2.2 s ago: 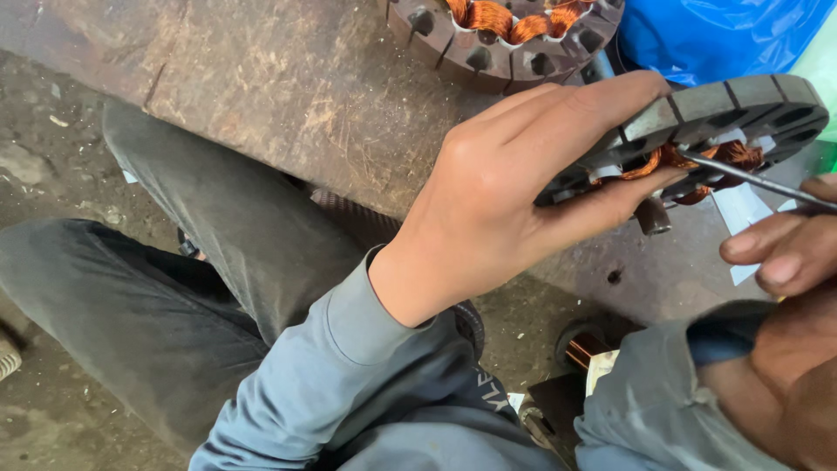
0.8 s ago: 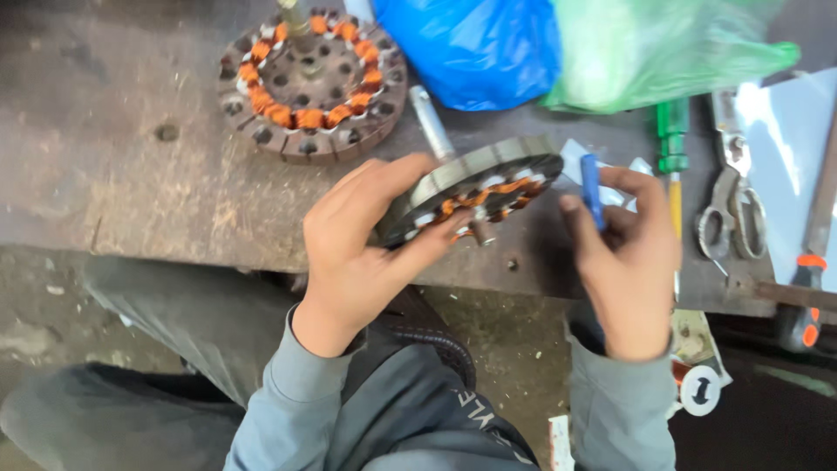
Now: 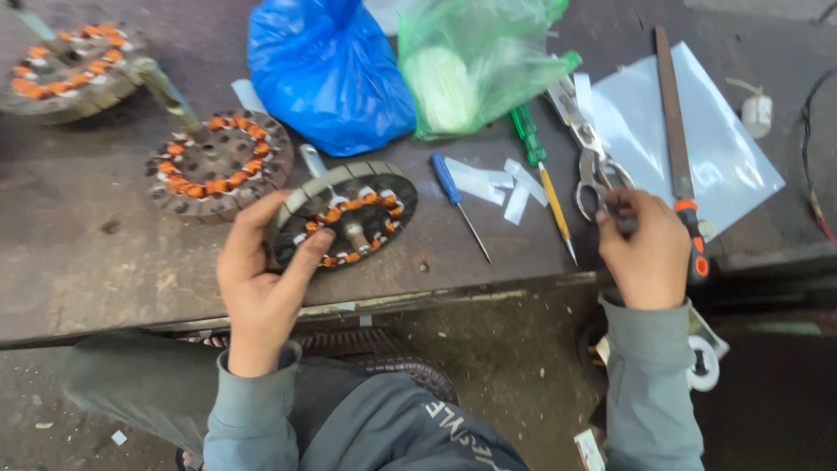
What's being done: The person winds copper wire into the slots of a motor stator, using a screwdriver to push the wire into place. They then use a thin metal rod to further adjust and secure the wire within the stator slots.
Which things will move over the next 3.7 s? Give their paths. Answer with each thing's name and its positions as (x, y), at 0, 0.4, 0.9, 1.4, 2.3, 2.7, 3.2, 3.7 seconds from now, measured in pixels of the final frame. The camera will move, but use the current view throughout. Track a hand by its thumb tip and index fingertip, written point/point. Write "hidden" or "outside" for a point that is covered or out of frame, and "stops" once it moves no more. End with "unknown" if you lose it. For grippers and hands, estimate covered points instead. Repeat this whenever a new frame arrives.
dark motor stator with copper coils: (345, 220) (340, 235) (317, 228) (425, 96) stops
left hand: (325, 237)/(292, 198) (320, 239)/(300, 195) (299, 227)/(268, 173) (223, 270)/(177, 221) (187, 430)/(142, 433) (163, 435)/(147, 439) outside outside/(379, 446)
right hand: (605, 211)/(614, 194) (546, 199)/(554, 194) (475, 217)/(478, 213) (455, 172)/(463, 158) (149, 417)/(53, 409) (91, 455)/outside outside outside

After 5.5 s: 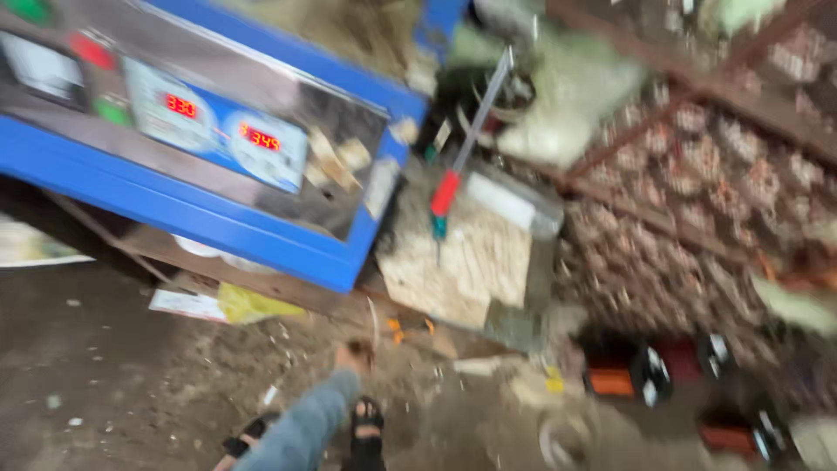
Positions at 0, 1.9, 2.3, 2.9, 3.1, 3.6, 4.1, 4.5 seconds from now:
long thin white strip: (374, 322) outside outside outside outside outside outside outside

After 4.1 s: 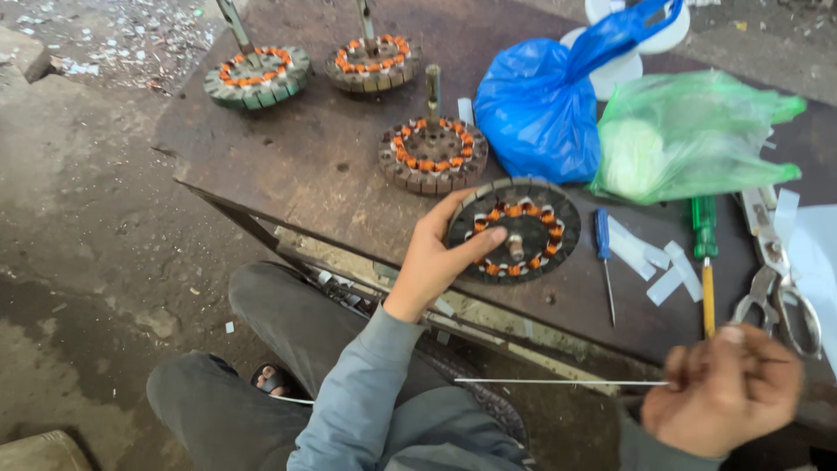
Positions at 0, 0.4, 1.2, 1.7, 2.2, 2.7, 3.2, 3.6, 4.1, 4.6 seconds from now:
dark motor stator with copper coils: (514, 233) (517, 223) (534, 259) (545, 270) (552, 263) (557, 263) (559, 264) (560, 263) (558, 263) (534, 244)
long thin white strip: (562, 382) (641, 410) (582, 276) (564, 315) (563, 307) (560, 262) (559, 262) (568, 304) (572, 305) (556, 325)
left hand: (501, 235)/(493, 195) (496, 227)/(491, 193) (503, 263)/(507, 223) (509, 269)/(512, 228) (508, 266)/(510, 223) (508, 267)/(506, 228) (508, 268)/(507, 229) (508, 268)/(507, 229) (505, 268)/(506, 227) (495, 249)/(493, 211)
right hand: (735, 335)/(736, 341) (777, 385)/(784, 390) (578, 278)/(599, 278) (550, 272)/(565, 258) (547, 267)/(558, 256) (543, 261)/(550, 251) (546, 262)/(551, 248) (544, 262)/(549, 247) (548, 261)/(550, 240) (579, 271)/(605, 247)

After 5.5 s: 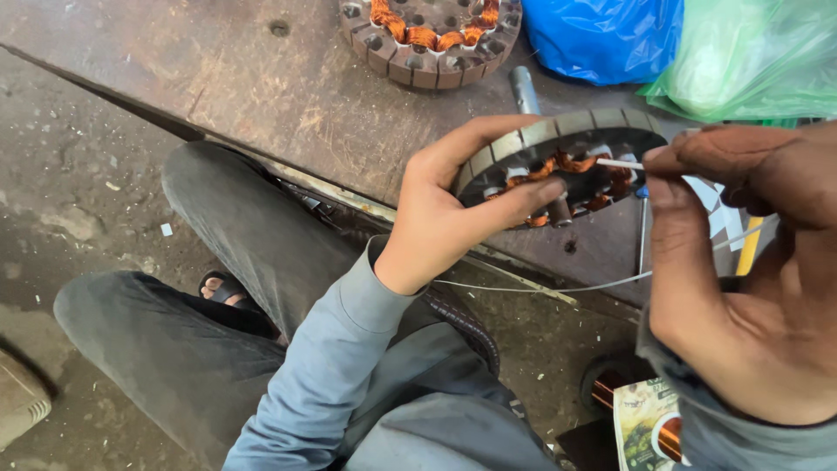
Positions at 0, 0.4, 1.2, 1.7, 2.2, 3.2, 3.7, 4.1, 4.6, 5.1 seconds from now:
long thin white strip: (602, 287) (586, 286) (580, 283) (584, 284) (587, 282) (581, 316) (594, 315) (596, 311) (610, 307) (626, 313)
left hand: (547, 198)/(542, 138) (552, 202)/(550, 137) (550, 201)/(557, 140) (560, 201)/(558, 140) (558, 200)/(559, 139) (553, 200)/(554, 138) (556, 206)/(559, 144) (561, 208)/(563, 148) stops
right hand: (664, 200)/(705, 177) (656, 183)/(657, 158) (650, 174)/(641, 158) (663, 172)/(640, 160) (667, 172)/(632, 153) (640, 223)/(682, 215) (680, 204)/(702, 198) (685, 172)/(659, 162) (640, 193)/(648, 149) (664, 172)/(676, 140)

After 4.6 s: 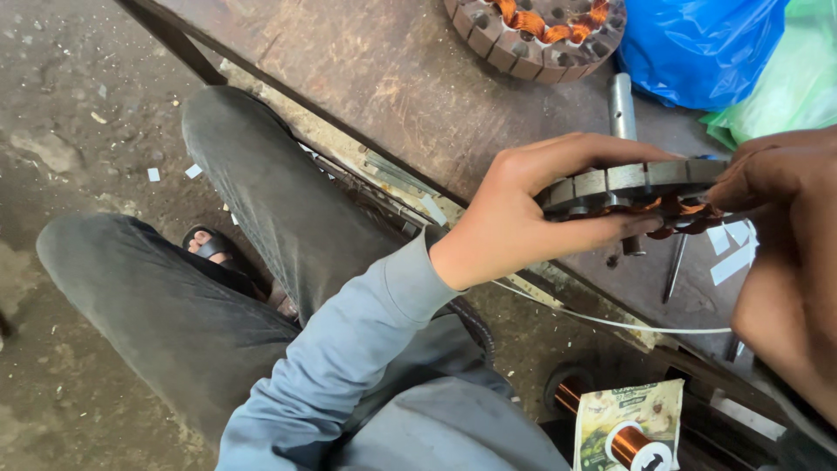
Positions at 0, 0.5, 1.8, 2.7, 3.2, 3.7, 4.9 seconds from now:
dark motor stator with copper coils: (637, 196) (641, 197) (645, 195) (637, 194) (628, 195) (608, 199) (606, 200)
long thin white strip: (654, 330) (657, 337) (657, 336) (641, 340) (621, 344) (607, 353) (612, 343)
left hand: (634, 229)/(648, 164) (631, 229)/(642, 162) (629, 226)/(641, 159) (625, 227)/(635, 157) (603, 221)/(625, 157) (589, 227)/(622, 158) (595, 228)/(625, 159)
right hand: (697, 224)/(729, 182) (717, 208)/(744, 179) (729, 198)/(749, 174) (725, 218)/(729, 168) (748, 227)/(724, 176) (757, 240)/(749, 191) (747, 248)/(758, 215)

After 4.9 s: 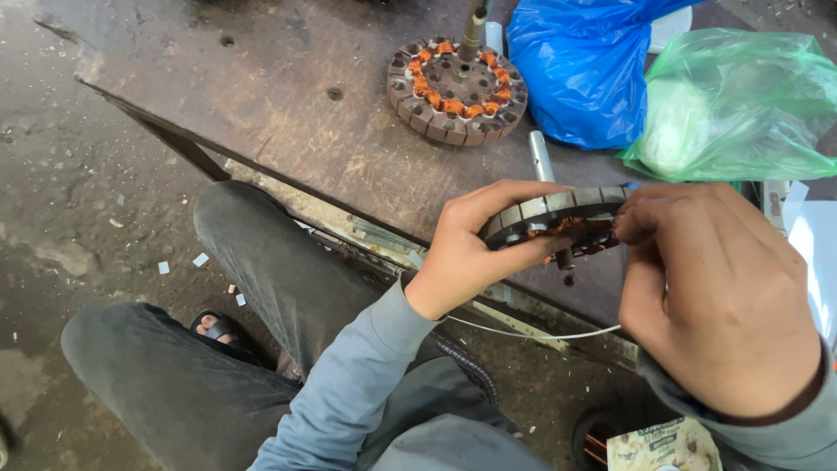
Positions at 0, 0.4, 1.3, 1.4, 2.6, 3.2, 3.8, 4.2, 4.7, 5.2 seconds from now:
dark motor stator with copper coils: (560, 224) (559, 230) (561, 231) (561, 230) (547, 208) (569, 224) (579, 230) stops
long thin white strip: (562, 336) (626, 327) (612, 332) (609, 335) (719, 400) outside outside (656, 438) (442, 300) (443, 312)
left hand: (545, 248)/(556, 191) (549, 254)/(560, 201) (548, 253)/(558, 200) (548, 253)/(557, 201) (542, 216)/(531, 172) (529, 251)/(490, 181) (407, 395)/(409, 382) (613, 391)/(613, 371) (431, 345)/(430, 317) (367, 330)/(373, 309)
right hand: (647, 247)/(639, 221) (642, 250)/(668, 241) (610, 247)/(642, 271) (608, 245)/(645, 270) (649, 302)/(690, 298) (623, 345)/(653, 340) (793, 470)/(819, 408) (539, 400)/(535, 341) (543, 219)/(534, 218) (547, 288)/(537, 292)

